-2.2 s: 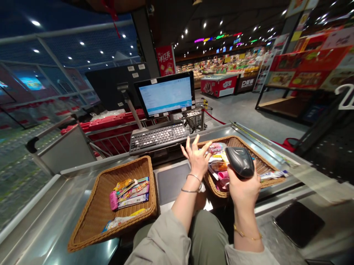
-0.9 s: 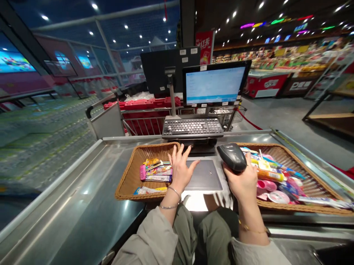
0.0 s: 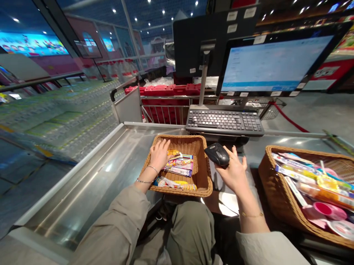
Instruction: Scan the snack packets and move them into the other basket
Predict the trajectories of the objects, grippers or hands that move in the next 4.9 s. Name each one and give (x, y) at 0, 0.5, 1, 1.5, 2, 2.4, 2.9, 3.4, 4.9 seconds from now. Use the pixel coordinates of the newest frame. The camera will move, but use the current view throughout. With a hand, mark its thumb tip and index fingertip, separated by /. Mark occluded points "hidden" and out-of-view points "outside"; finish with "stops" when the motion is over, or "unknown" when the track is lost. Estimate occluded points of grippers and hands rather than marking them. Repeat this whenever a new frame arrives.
black barcode scanner: (218, 155) (217, 157) (218, 158) (219, 158) (219, 158) (221, 158) (221, 158) (223, 158) (242, 164)
yellow snack packet: (174, 153) (174, 153) (174, 153) (173, 153) (174, 154) (174, 154) (178, 152) (189, 145) (225, 144)
left hand: (172, 154)/(170, 141) (171, 156)/(172, 145) (171, 158)/(169, 150) (169, 158)/(167, 154) (173, 158)/(168, 155) (173, 159)/(167, 156) (177, 157)/(172, 150) (185, 152)/(180, 142) (215, 151)/(209, 136)
right hand: (216, 164)/(216, 157) (217, 165)/(216, 159) (218, 166)/(216, 160) (219, 166)/(218, 159) (219, 166)/(219, 160) (221, 166)/(219, 160) (221, 167)/(220, 160) (224, 168)/(222, 162) (244, 176)/(243, 165)

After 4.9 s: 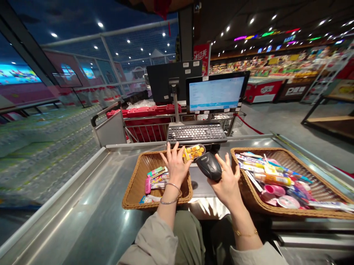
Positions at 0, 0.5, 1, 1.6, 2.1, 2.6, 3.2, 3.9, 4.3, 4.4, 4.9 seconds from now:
black barcode scanner: (209, 166) (211, 168) (211, 169) (211, 169) (210, 171) (213, 170) (233, 163) (263, 164) (279, 166) (289, 169) (310, 175)
yellow snack packet: (194, 152) (198, 151) (200, 151) (199, 151) (199, 150) (198, 149) (209, 147) (231, 149) (239, 151) (243, 153) (260, 156)
left hand: (190, 159)/(184, 148) (193, 158)/(188, 146) (195, 157)/(189, 146) (194, 157)/(189, 145) (193, 156)/(189, 145) (193, 156)/(188, 145) (205, 155)/(198, 143) (230, 157)/(222, 145) (240, 159)/(230, 146) (243, 160)/(234, 147) (257, 161)/(255, 147)
right hand: (211, 176)/(210, 167) (214, 177)/(212, 169) (214, 178)/(212, 169) (214, 179)/(212, 168) (214, 180)/(211, 168) (217, 180)/(213, 169) (232, 173)/(232, 158) (256, 169)/(263, 159) (268, 172)/(280, 163) (276, 173)/(291, 165) (294, 181)/(314, 176)

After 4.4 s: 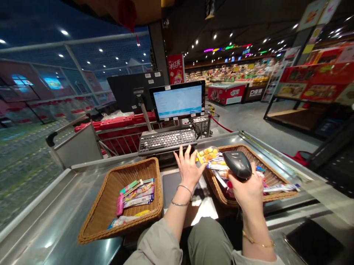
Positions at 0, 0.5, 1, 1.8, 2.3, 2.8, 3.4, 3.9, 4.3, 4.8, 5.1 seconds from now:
black barcode scanner: (238, 165) (254, 168) (259, 171) (202, 168) (176, 175) (164, 178) (165, 179) (165, 178) (166, 177) (167, 176) (170, 176)
yellow snack packet: (208, 155) (223, 155) (229, 166) stops
green and pink candy pack: (129, 187) (129, 187) (129, 187) (129, 187) (129, 187) (129, 187) (132, 186) (134, 186) (131, 181) (135, 175) (139, 171)
left hand: (205, 162)/(197, 151) (217, 161)/(214, 149) (228, 162)/(226, 151) (145, 178)/(146, 170) (128, 185)/(127, 176) (128, 185)/(128, 177) (128, 192)/(128, 191) (129, 193)/(127, 189) (129, 185)/(127, 181) (131, 180)/(131, 173) (136, 177)/(135, 170)
right hand: (228, 171)/(240, 161) (243, 175)/(258, 167) (245, 176)/(260, 175) (200, 177)/(202, 164) (178, 185)/(176, 176) (167, 187)/(165, 180) (167, 187)/(165, 181) (169, 187)/(164, 179) (171, 187)/(165, 178) (172, 186)/(167, 178) (174, 187)/(170, 179)

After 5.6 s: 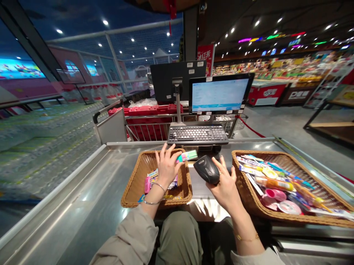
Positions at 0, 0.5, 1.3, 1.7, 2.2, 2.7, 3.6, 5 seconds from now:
black barcode scanner: (207, 169) (209, 169) (210, 171) (211, 171) (211, 171) (211, 171) (225, 169) (264, 177)
green and pink candy pack: (188, 156) (194, 154) (196, 153) (197, 152) (197, 151) (196, 151) (206, 151) (242, 152)
right hand: (211, 180)/(206, 171) (213, 181)/(209, 170) (215, 182)/(211, 173) (215, 182)/(210, 173) (216, 181)/(211, 173) (216, 182)/(211, 173) (228, 179)/(226, 171) (259, 182)/(269, 170)

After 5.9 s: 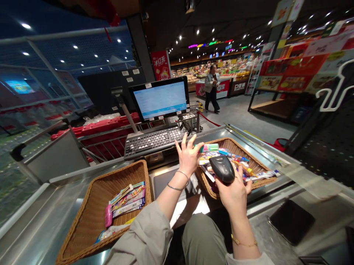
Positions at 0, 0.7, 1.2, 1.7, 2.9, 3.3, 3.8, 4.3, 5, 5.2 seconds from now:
black barcode scanner: (222, 169) (227, 169) (201, 170) (172, 174) (149, 187) (150, 188) stops
white and orange cone-shaped candy: (104, 235) (104, 235) (104, 235) (104, 235) (104, 235) (105, 228) (107, 221) (109, 214) (113, 210) (112, 212)
left hand: (203, 153)/(203, 145) (209, 153)/(207, 141) (176, 174)/(169, 160) (131, 190)/(125, 177) (119, 214)/(118, 194) (121, 230)/(126, 203) (107, 240)/(115, 232) (108, 244)/(115, 239) (111, 238)/(114, 235) (111, 237)/(114, 233)
right hand: (216, 174)/(226, 163) (220, 174)/(229, 166) (197, 177)/(203, 163) (172, 183)/(173, 174) (151, 194)/(150, 189) (152, 195)/(151, 190) stops

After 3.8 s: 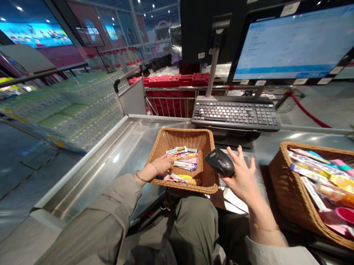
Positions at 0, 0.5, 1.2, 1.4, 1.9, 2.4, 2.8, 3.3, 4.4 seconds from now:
black barcode scanner: (220, 163) (221, 163) (222, 163) (222, 164) (222, 164) (224, 163) (228, 162) hidden (236, 162)
white and orange cone-shaped candy: (168, 165) (169, 160) (172, 159) (171, 159) (172, 160) (187, 154) (200, 151) (205, 151) (211, 149)
left hand: (165, 177)/(171, 175) (164, 179)/(169, 179) (165, 176)/(168, 176) (166, 175)/(168, 174) (164, 176)/(167, 174) (181, 157)/(187, 151) (193, 153)/(198, 145) (198, 153)/(203, 144) (206, 155)/(209, 143)
right hand: (222, 171)/(221, 169) (222, 171)/(221, 167) (224, 172)/(222, 167) (224, 172)/(222, 167) (225, 172)/(223, 166) (228, 173)/(225, 166) (232, 172)/(228, 164) unknown

